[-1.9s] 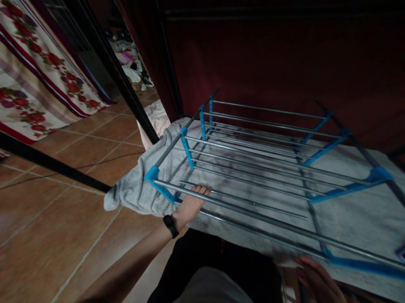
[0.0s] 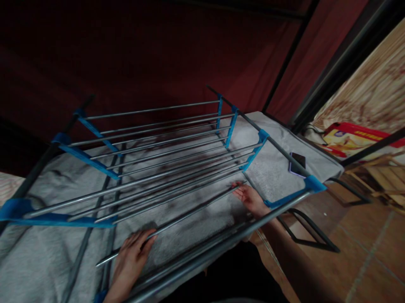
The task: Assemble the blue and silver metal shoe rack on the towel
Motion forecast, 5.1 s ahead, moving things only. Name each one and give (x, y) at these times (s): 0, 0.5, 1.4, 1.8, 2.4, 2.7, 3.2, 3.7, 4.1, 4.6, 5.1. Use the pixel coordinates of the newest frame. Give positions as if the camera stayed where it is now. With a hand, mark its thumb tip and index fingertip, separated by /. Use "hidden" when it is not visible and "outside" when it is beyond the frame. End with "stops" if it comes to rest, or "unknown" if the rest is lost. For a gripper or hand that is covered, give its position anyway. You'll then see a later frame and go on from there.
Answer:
left hand: (155, 240)/(155, 232) (147, 236)/(146, 233) (147, 237)/(145, 233) (148, 238)/(146, 234) (149, 236)/(148, 231) (146, 237)/(145, 234) (132, 242)/(134, 236) (145, 239)/(145, 233) (151, 241)/(149, 235) (149, 237)/(148, 232) (148, 239)/(149, 233)

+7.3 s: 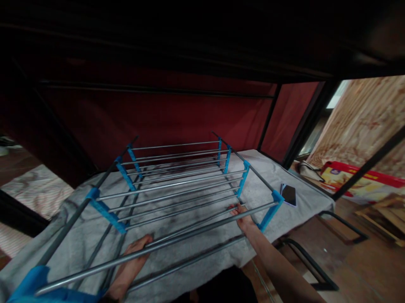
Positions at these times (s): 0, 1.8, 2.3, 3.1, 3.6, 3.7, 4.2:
right hand: (235, 204)/(239, 208) (246, 208)/(244, 208) (239, 206)/(239, 206) (239, 206)/(240, 206) (238, 206)/(238, 206) (238, 207)/(238, 206) (240, 215)/(241, 212)

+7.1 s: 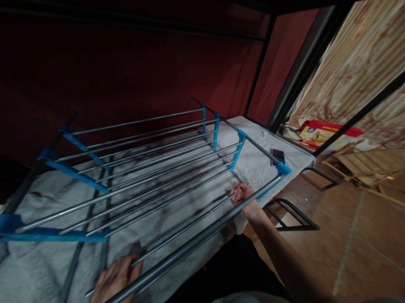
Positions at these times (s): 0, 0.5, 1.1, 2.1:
thin silver metal rod: (185, 228) (186, 218) (185, 217) (186, 221)

